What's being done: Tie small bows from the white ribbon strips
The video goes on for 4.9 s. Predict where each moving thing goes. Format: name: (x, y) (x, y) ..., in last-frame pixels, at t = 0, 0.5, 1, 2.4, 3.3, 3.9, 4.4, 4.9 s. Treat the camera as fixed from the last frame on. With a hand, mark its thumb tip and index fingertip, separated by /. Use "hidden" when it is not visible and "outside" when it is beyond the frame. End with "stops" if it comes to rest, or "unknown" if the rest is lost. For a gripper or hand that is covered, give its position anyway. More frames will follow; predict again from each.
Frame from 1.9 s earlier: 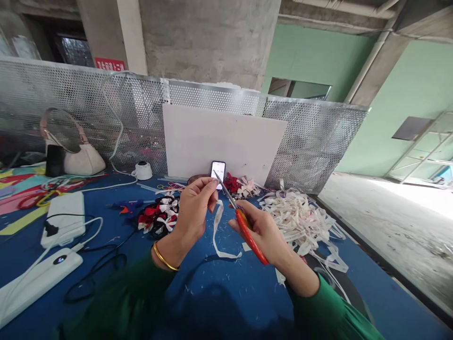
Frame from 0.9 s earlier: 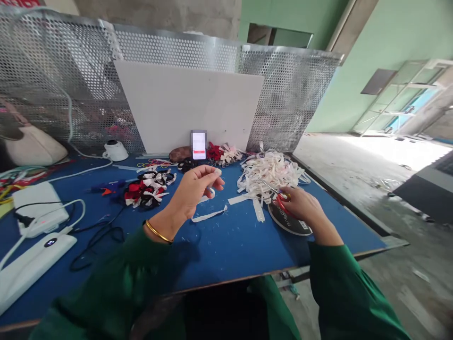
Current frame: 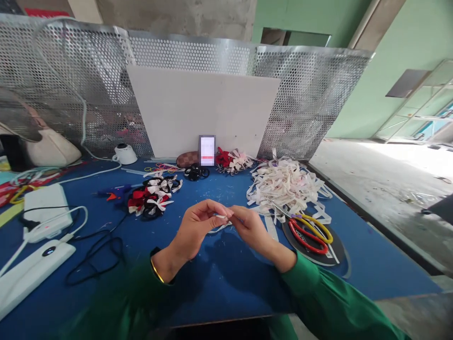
white ribbon strip: (221, 222) (231, 219) (227, 205) (231, 222) (243, 214) (231, 211) (229, 215) (225, 210)
left hand: (227, 217)/(225, 216) (229, 211)/(238, 224) (221, 204)/(225, 194) (231, 215)/(233, 200) (239, 231)/(245, 224) (232, 221)/(239, 211) (232, 221)/(240, 211) (227, 214)/(233, 204)
right hand: (228, 213)/(219, 218) (240, 205)/(228, 201) (233, 207)/(228, 204) (232, 218)/(224, 219) (238, 199)/(237, 206) (244, 198)/(250, 183) (232, 214)/(228, 193) (234, 207)/(227, 207)

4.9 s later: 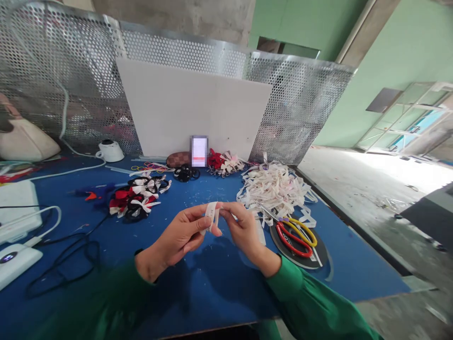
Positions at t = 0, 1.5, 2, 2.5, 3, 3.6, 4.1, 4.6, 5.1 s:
white ribbon strip: (212, 213) (212, 211) (213, 211) (220, 213) (216, 218) (225, 223) (222, 220) (218, 220) (224, 225)
left hand: (214, 217)/(222, 207) (212, 215)/(219, 203) (216, 218)/(220, 205) (217, 229)/(226, 217) (215, 228)/(225, 224) (216, 237)/(227, 228) (215, 233)/(226, 230) (222, 228)/(230, 216) (227, 236)/(235, 218)
right hand: (222, 210)/(215, 210) (216, 216)/(213, 219) (235, 201)/(223, 205) (219, 214)/(222, 212) (215, 223)/(215, 228) (216, 227)/(218, 207) (213, 225)/(213, 212) (224, 212)/(211, 212) (218, 223)/(209, 213)

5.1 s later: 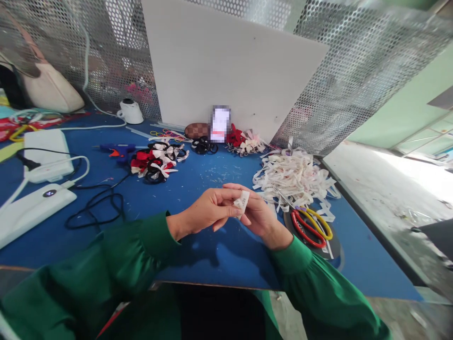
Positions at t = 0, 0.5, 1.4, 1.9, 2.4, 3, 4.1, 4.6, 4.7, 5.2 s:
white ribbon strip: (241, 201) (234, 191) (233, 185) (235, 191) (230, 190) (230, 191) (241, 197) (237, 195) (237, 194) (235, 192)
left hand: (245, 212)/(253, 197) (240, 196)/(243, 182) (234, 191)/(236, 177) (237, 196)/(239, 185) (229, 195)/(235, 184) (231, 197)/(237, 185) (238, 209)/(246, 199) (240, 202)/(245, 189) (239, 199)/(243, 186) (239, 196)/(243, 184)
right hand: (235, 198)/(226, 188) (233, 198)/(231, 191) (246, 185)/(246, 192) (239, 191)/(238, 197) (235, 197)/(222, 192) (232, 196)/(223, 196) (235, 204)/(232, 184) (236, 196)/(232, 187) (240, 191)/(235, 186) (235, 195)/(233, 189)

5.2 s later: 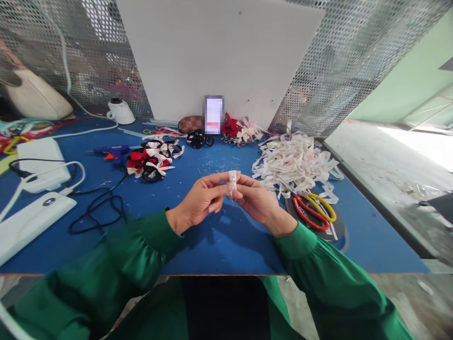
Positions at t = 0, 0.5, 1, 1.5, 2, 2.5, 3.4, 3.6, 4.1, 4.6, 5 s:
white ribbon strip: (232, 183) (234, 185) (227, 178) (233, 186) (241, 194) (228, 177) (229, 186) (228, 191) (224, 198) (233, 191) (233, 187)
left hand: (236, 186)/(240, 174) (237, 190)/(242, 178) (231, 182)/(234, 169) (237, 190)/(241, 178) (244, 202)/(251, 192) (230, 180)/(232, 170) (233, 181)/(238, 184) (225, 168)/(240, 188) (221, 167)/(239, 197) (224, 168)/(238, 188) (235, 182)/(238, 183)
right hand: (232, 186)/(230, 180) (229, 186)/(230, 185) (227, 188)/(232, 190) (231, 185)/(229, 189) (232, 199)/(233, 198) (234, 181)/(240, 192) (238, 180)/(239, 185) (233, 183)/(236, 187) (226, 199)/(225, 200) (236, 182)/(238, 185) (237, 178)/(239, 182)

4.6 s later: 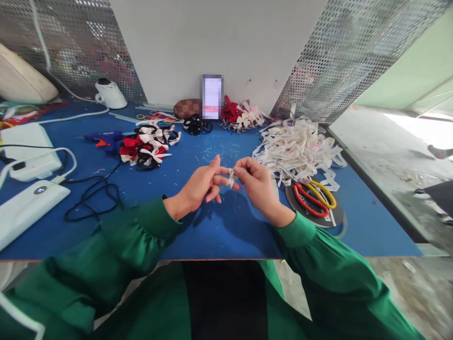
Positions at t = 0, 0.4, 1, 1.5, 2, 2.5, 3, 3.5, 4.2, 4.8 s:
white ribbon strip: (231, 178) (231, 174) (224, 175) (226, 176) (225, 171) (228, 174) (225, 173) (227, 174) (222, 174) (225, 171)
left hand: (221, 154)/(236, 176) (233, 169)/(236, 171) (231, 170)/(224, 177) (229, 167)/(228, 177) (225, 164)/(227, 170) (233, 172)/(229, 176) (230, 172)/(228, 176) (232, 169)/(228, 177) (224, 162)/(224, 175) (230, 168)/(230, 170)
right hand: (235, 169)/(236, 173) (235, 165)/(237, 169) (226, 168)/(226, 169) (230, 168)/(233, 173) (230, 166)/(232, 170) (231, 166)/(234, 172) (228, 170)/(231, 173) (233, 168)/(237, 173) (228, 172)/(230, 178) (230, 168)/(232, 173)

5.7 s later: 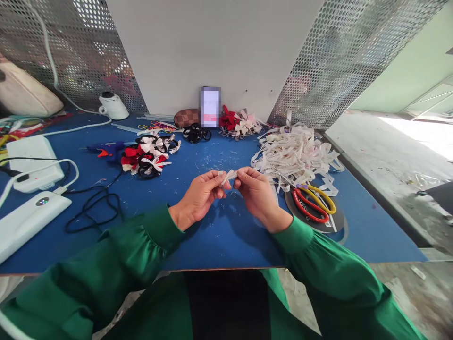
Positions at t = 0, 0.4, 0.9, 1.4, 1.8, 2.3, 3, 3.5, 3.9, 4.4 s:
white ribbon strip: (229, 177) (230, 178) (229, 181) (230, 189) (231, 192) (231, 191) (233, 195) (228, 186) (224, 179) (225, 180)
left hand: (229, 175)/(227, 180) (230, 175)/(229, 181) (232, 179)/(234, 182) (232, 185)/(232, 190) (231, 188)/(232, 191) (232, 188)/(232, 191) (233, 190)/(234, 194) (229, 184)/(231, 185) (226, 177)/(228, 179) (227, 180)/(228, 179)
right hand: (237, 171)/(239, 176) (235, 173)/(236, 169) (229, 176)/(224, 173) (227, 178)/(229, 180) (225, 180)/(229, 182) (226, 180)/(230, 182) (224, 181)/(232, 185) (227, 179)/(226, 179) (229, 179)/(223, 178) (229, 177)/(228, 181)

